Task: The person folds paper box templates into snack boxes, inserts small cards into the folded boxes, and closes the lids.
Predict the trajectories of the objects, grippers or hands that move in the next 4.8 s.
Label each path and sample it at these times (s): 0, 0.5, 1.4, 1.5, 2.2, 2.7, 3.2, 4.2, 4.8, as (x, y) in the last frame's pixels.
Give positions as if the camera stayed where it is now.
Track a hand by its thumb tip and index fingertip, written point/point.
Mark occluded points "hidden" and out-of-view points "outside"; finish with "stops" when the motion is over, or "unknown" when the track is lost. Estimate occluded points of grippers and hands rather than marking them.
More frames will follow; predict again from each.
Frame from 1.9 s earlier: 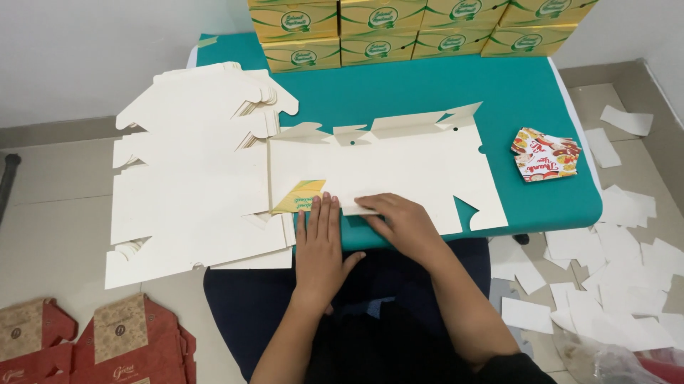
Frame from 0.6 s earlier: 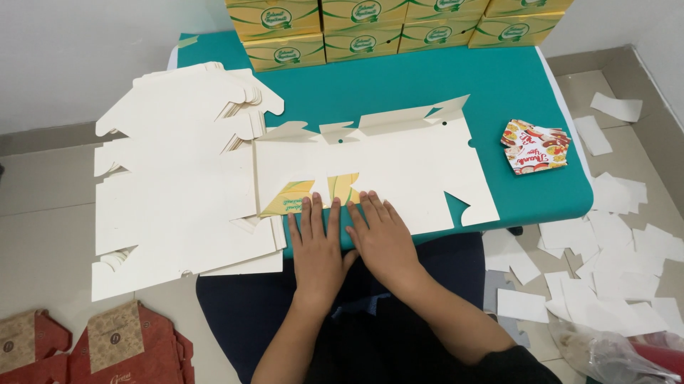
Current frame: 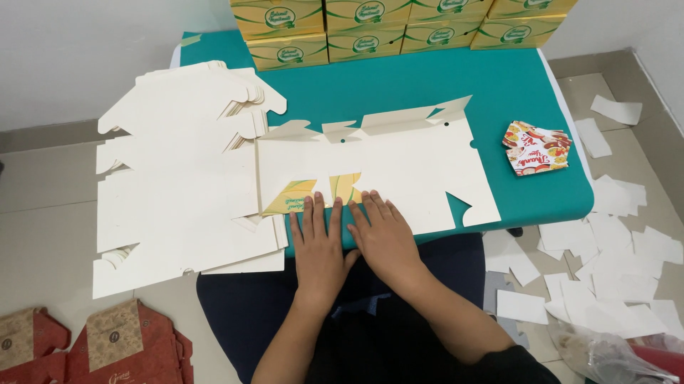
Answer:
yellow paper snack box: (376, 174) (376, 174) (375, 172) (377, 172) (375, 166) (374, 166) (374, 165) (371, 162) (372, 159)
left hand: (359, 252)/(339, 199) (361, 252)/(339, 199) (364, 250)/(339, 199) (365, 251)/(340, 200) (364, 250)/(339, 199) (363, 250)/(339, 199) (368, 252)/(341, 202) (403, 242)/(381, 193) (400, 244)/(384, 193)
right hand: (348, 224)/(352, 203) (349, 225)/(353, 203) (402, 236)/(399, 200) (406, 206)/(407, 181) (398, 186)/(414, 168) (371, 210)/(370, 189) (372, 209)/(370, 189) (446, 239)/(452, 197) (466, 178)/(493, 153)

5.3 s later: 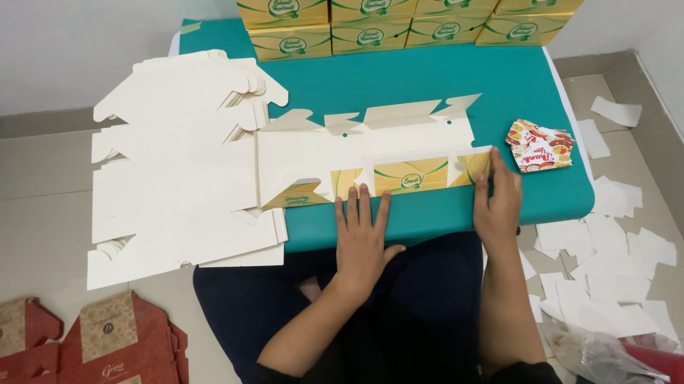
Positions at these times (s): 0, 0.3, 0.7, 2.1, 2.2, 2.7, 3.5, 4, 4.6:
yellow paper snack box: (374, 156) (375, 154) (367, 149) (375, 89) (375, 89) (384, 83) (377, 87) (371, 85) (377, 87)
left hand: (402, 248)/(387, 191) (402, 249)/(386, 190) (401, 250)/(388, 190) (390, 156)/(378, 127) (399, 134)/(390, 104) (412, 113)/(408, 88) (411, 115)/(408, 95) (398, 112)/(420, 95) (361, 112)/(365, 107)
right hand: (481, 177)/(493, 151) (479, 178)/(486, 156) (439, 182)/(439, 176) (433, 123)/(432, 111) (428, 122)/(428, 108) (435, 114)/(435, 106) (423, 105)/(432, 108) (411, 116)/(427, 114) (411, 113)/(425, 114)

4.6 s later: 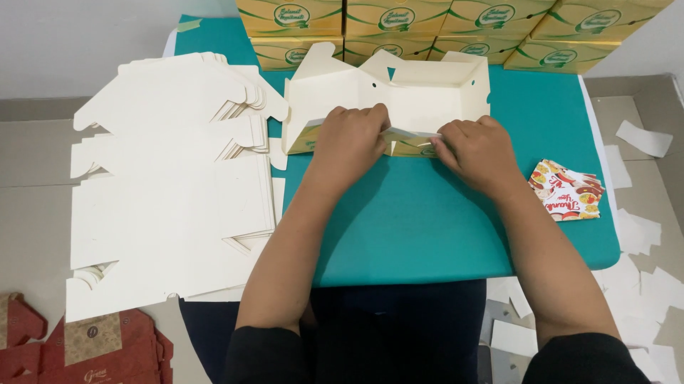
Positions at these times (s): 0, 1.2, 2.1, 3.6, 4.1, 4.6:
yellow paper snack box: (395, 105) (423, 106) (461, 148) (456, 93) (461, 96) (456, 101)
left hand: (376, 132)/(381, 128) (433, 152)/(443, 145) (394, 127)/(402, 128) (407, 136)/(403, 131) (409, 141)/(406, 135) (401, 131)/(397, 128)
right hand: (430, 137)/(445, 138) (524, 96)/(501, 95) (495, 166)/(488, 150) (467, 111)/(479, 128) (451, 129)/(449, 135) (495, 125)/(483, 127)

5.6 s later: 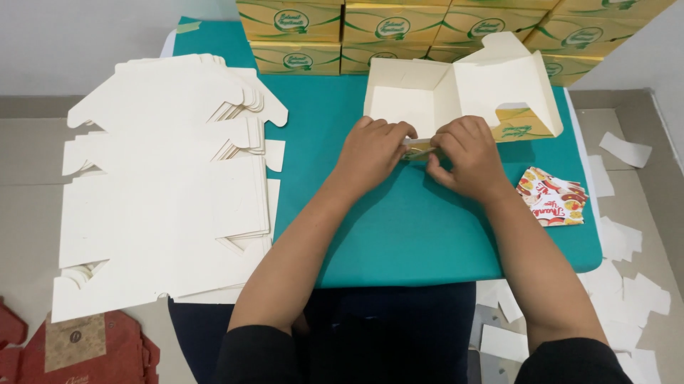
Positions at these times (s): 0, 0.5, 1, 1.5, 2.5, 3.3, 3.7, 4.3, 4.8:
yellow paper snack box: (451, 101) (449, 102) (445, 103) (440, 105) (447, 103) (392, 128) (412, 118) (418, 127) (420, 126)
left hand: (404, 146)/(408, 135) (406, 146)/(405, 137) (396, 150)/(399, 135) (382, 142)/(379, 135) (410, 161)/(422, 119) (345, 101)/(349, 95) (371, 115)/(368, 89) (363, 111)/(365, 88) (384, 123)/(367, 63)
right hand: (428, 148)/(432, 142) (428, 141)/(433, 135) (415, 146)/(414, 139) (414, 147)/(417, 143) (415, 149)/(419, 143) (454, 145)/(451, 153) (461, 116)/(458, 120) (486, 123)/(473, 89) (458, 131)/(476, 86)

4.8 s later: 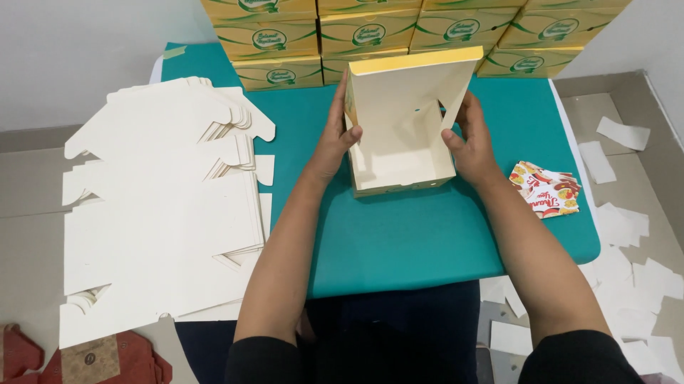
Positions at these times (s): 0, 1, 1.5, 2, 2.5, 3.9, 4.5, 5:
yellow paper snack box: (404, 130) (393, 126) (393, 127) (391, 125) (396, 125) (380, 124) (373, 114) (371, 120)
thank you card: (548, 196) (548, 196) (543, 196) (426, 169) (369, 163) stops
white paper slip: hidden hidden hidden hidden hidden (490, 271) (487, 269) (525, 284)
left hand: (367, 130)/(348, 74) (348, 114)/(349, 84) (343, 110)/(343, 81) (347, 110)/(348, 82) (352, 109)/(348, 84) (333, 109)/(339, 78) (327, 112)/(329, 88) (316, 106)/(330, 98)
right hand: (441, 132)/(456, 88) (500, 117)/(500, 84) (557, 207)/(552, 186) (442, 181)/(442, 113) (369, 155)/(385, 171) (491, 275)/(499, 281) (484, 279)/(493, 282) (531, 287)/(545, 299)

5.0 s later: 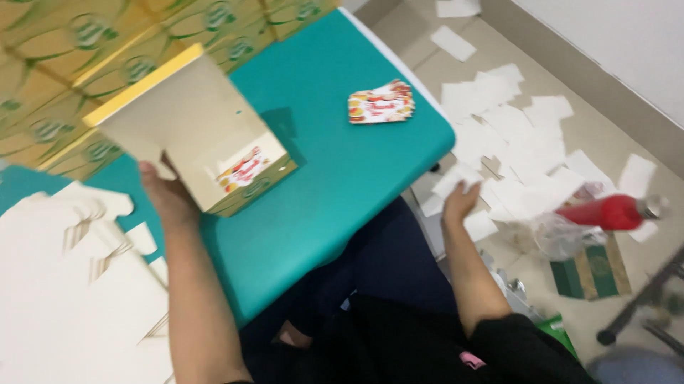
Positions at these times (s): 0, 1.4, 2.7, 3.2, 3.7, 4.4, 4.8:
yellow paper snack box: (208, 141) (200, 151) (209, 150) (212, 148) (213, 148) (204, 153) (203, 155)
white paper slip: (455, 182) (215, 161) stops
left hand: (134, 166)/(156, 145) (153, 159)/(123, 133) (145, 164)/(141, 160) (145, 164)/(154, 167) (148, 165)/(160, 168) (158, 175)/(142, 185) (144, 184)/(132, 194)
right hand: (461, 182)/(478, 184) (217, 74)/(211, 35) (235, 110)/(232, 101) (244, 113)/(234, 97) (247, 113)/(237, 101) (237, 119)/(215, 88) (239, 118)/(218, 92)

